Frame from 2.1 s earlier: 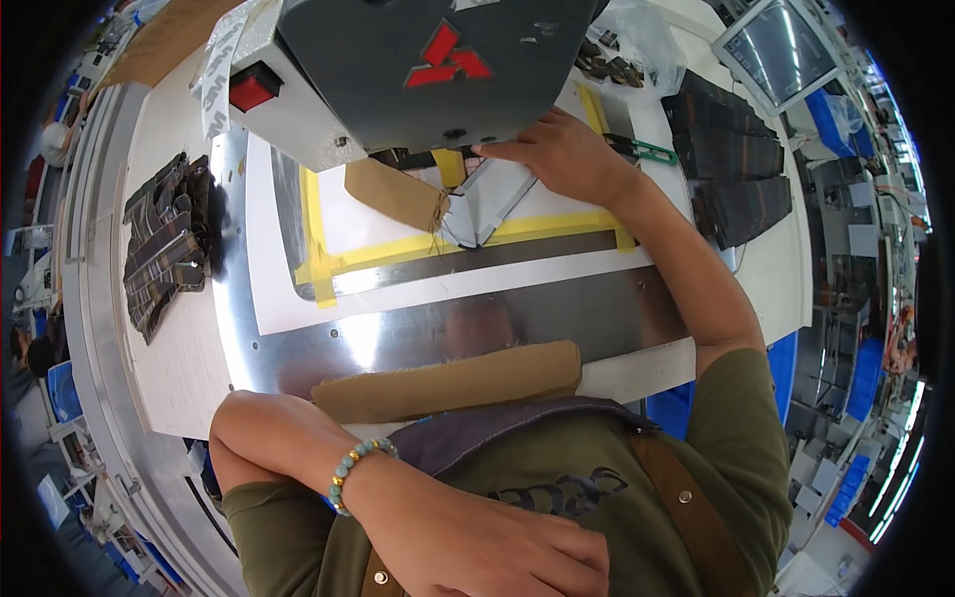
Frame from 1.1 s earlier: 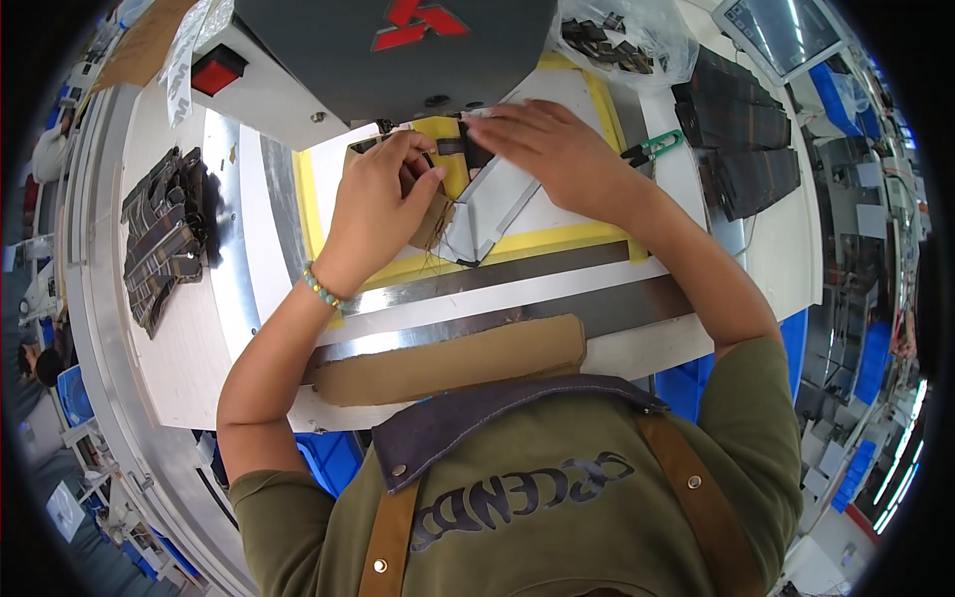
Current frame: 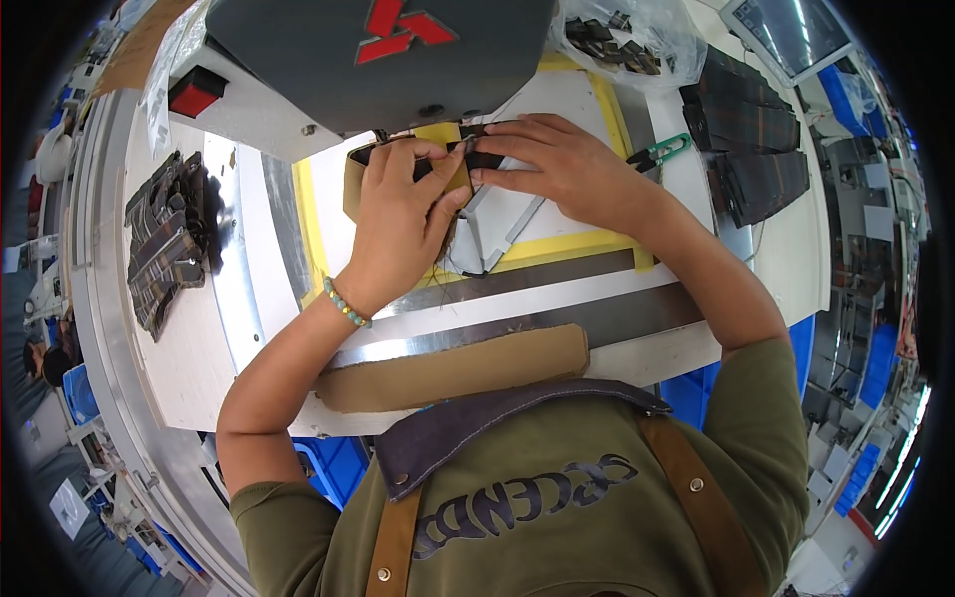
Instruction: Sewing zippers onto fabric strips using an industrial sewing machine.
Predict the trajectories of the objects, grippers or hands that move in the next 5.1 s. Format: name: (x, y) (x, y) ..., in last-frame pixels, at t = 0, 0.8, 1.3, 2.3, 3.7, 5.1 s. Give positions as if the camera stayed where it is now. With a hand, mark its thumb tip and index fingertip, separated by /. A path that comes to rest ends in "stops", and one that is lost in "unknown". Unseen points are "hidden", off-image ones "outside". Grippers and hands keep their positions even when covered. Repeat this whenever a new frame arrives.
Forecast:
plaid and tan zipper loop with grey lining: (472, 201) (470, 205) (466, 202) (457, 171) (454, 189) (451, 191)
left hand: (459, 192)/(457, 158) (451, 187)/(438, 131) (437, 202)/(439, 142) (428, 158)/(416, 131) (424, 175)/(430, 127) (406, 164)/(392, 133)
right hand: (523, 177)/(483, 175) (525, 170)/(480, 155) (522, 172)/(479, 157) (515, 129)/(476, 120) (525, 149)/(483, 128) (530, 145)/(482, 125)

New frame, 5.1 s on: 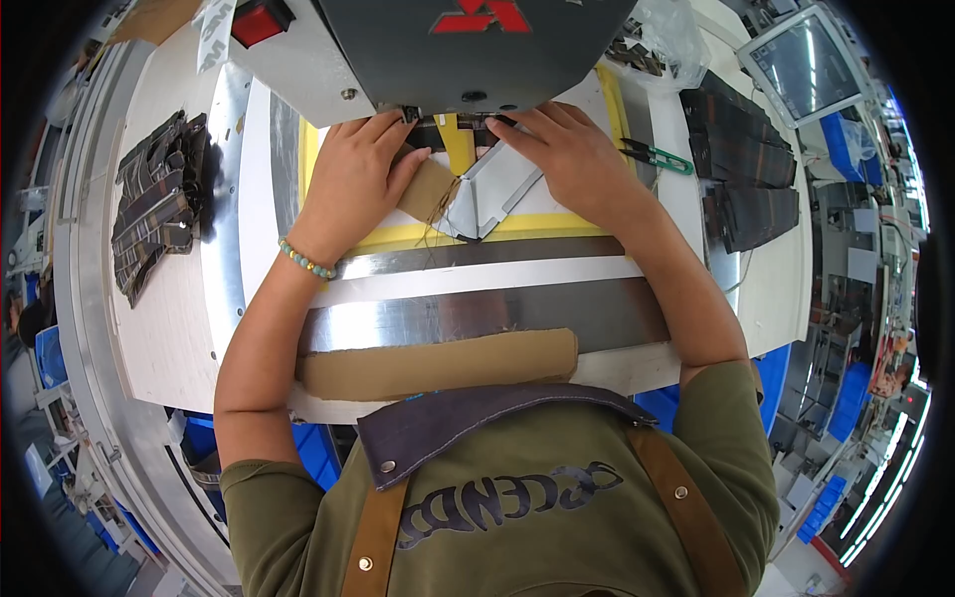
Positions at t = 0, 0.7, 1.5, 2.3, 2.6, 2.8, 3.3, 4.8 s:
left hand: (418, 152)/(409, 119) (420, 159)/(412, 123) (421, 161)/(415, 119) (420, 157)/(413, 119) (418, 158)/(411, 121) (419, 158)/(411, 120) (420, 159)/(414, 118) (408, 147)/(379, 142)

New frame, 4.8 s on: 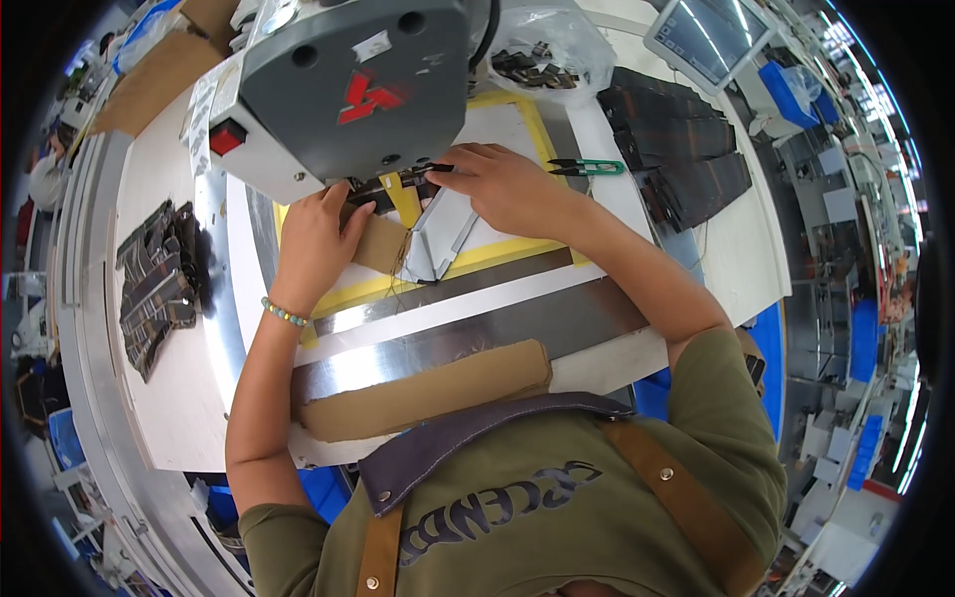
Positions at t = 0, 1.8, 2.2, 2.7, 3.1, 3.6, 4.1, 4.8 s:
plaid and tan zipper loop with grey lining: (412, 227) (417, 323) (706, 316) hidden hidden hidden hidden hidden
clear plastic bag of fabric tabs: (546, 55) (546, 55) (546, 55) (546, 55) (552, 90) (561, 95) stops
left hand: (367, 209)/(342, 209) (368, 296)/(361, 279) (559, 254)/(567, 199) (554, 142)/(539, 93) (560, 191)/(562, 143) (590, 190)/(586, 139) stops
right hand: (470, 190)/(437, 172) (467, 224)/(470, 205) (753, 318)/(745, 281) (667, 182)/(653, 150) (587, 140)/(565, 122) (598, 132)/(583, 116) (590, 138)/(568, 107) (591, 131)/(587, 127)

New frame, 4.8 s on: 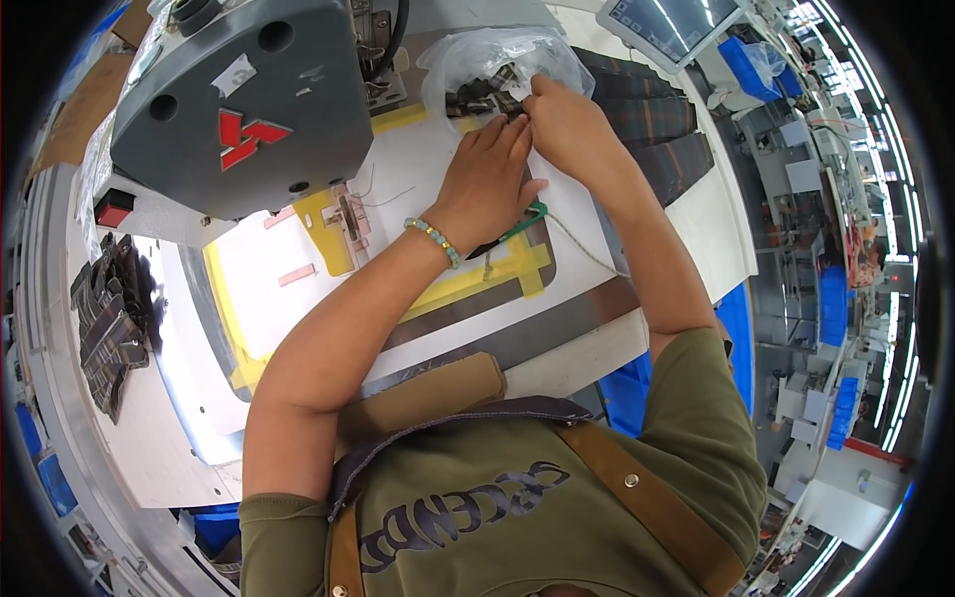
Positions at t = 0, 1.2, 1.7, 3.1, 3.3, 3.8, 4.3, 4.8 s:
left hand: (539, 183)/(532, 125) (541, 183)/(533, 128) (542, 184)/(535, 128) (458, 128)/(450, 100) (449, 128)/(432, 104) (436, 135)/(436, 112) (436, 141)/(444, 117) (442, 140)/(444, 113)
right hand: (538, 119)/(534, 114) (529, 105)/(517, 88) (496, 95)/(482, 85) (483, 108)/(470, 90) (498, 108)/(489, 96) (473, 111)/(469, 95) (465, 115)/(465, 109) (490, 129)/(478, 124)

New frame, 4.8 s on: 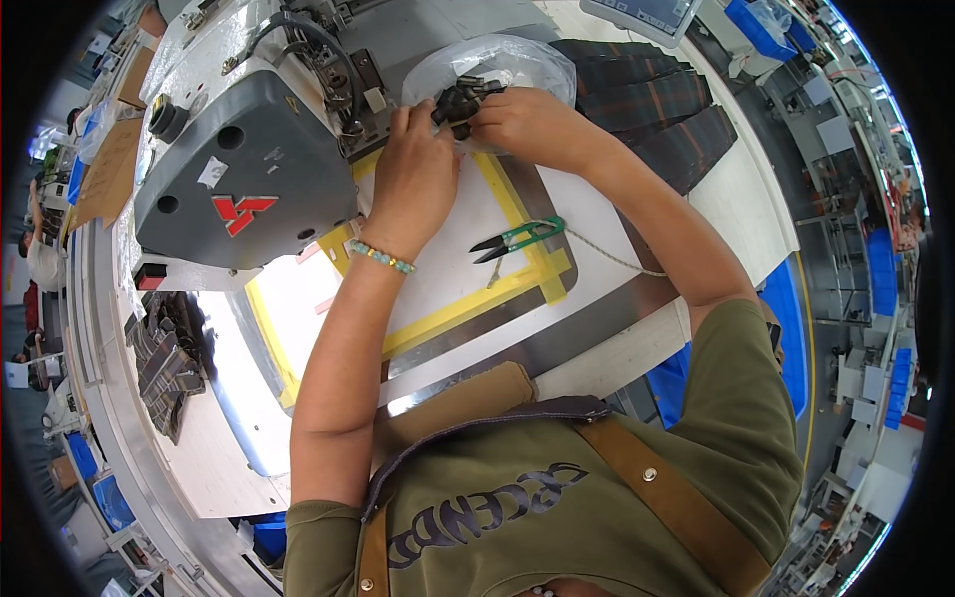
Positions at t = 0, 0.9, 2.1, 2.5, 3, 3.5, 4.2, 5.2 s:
clear plastic bag of fabric tabs: (486, 85) (486, 86) (498, 90) (505, 79) (543, 60) (530, 95) (550, 120) (550, 120)
plaid zipper strip: hidden hidden hidden hidden hidden (173, 347) (324, 401) (307, 413)
right hand: (496, 140)/(484, 137) (498, 128)/(488, 125) (507, 120)/(501, 108) (485, 117)/(477, 107) (522, 88)/(507, 78) (543, 113)/(527, 103) (395, 383)/(393, 366) (488, 382)/(486, 376)

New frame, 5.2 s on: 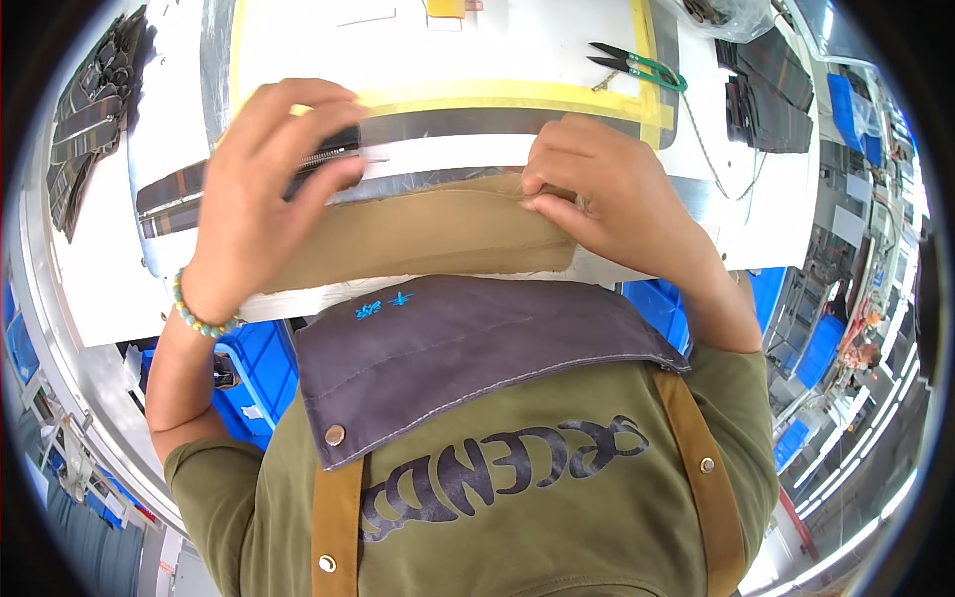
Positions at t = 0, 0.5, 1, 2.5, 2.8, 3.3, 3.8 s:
tan fabric strip: (418, 231) (436, 228) (444, 228) (347, 30) (354, 26) (325, 14) (303, 19)
left hand: (340, 160)/(350, 111) (457, 203)/(473, 176) (466, 193)/(490, 161) outside outside (243, 9)/outside (306, 94)/(321, 10)
right hand: (539, 200)/(545, 191) (525, 181)/(527, 163) (528, 175)/(541, 173) outside (511, 21)/outside (493, 46)/(466, 4) (495, 54)/(469, 11)

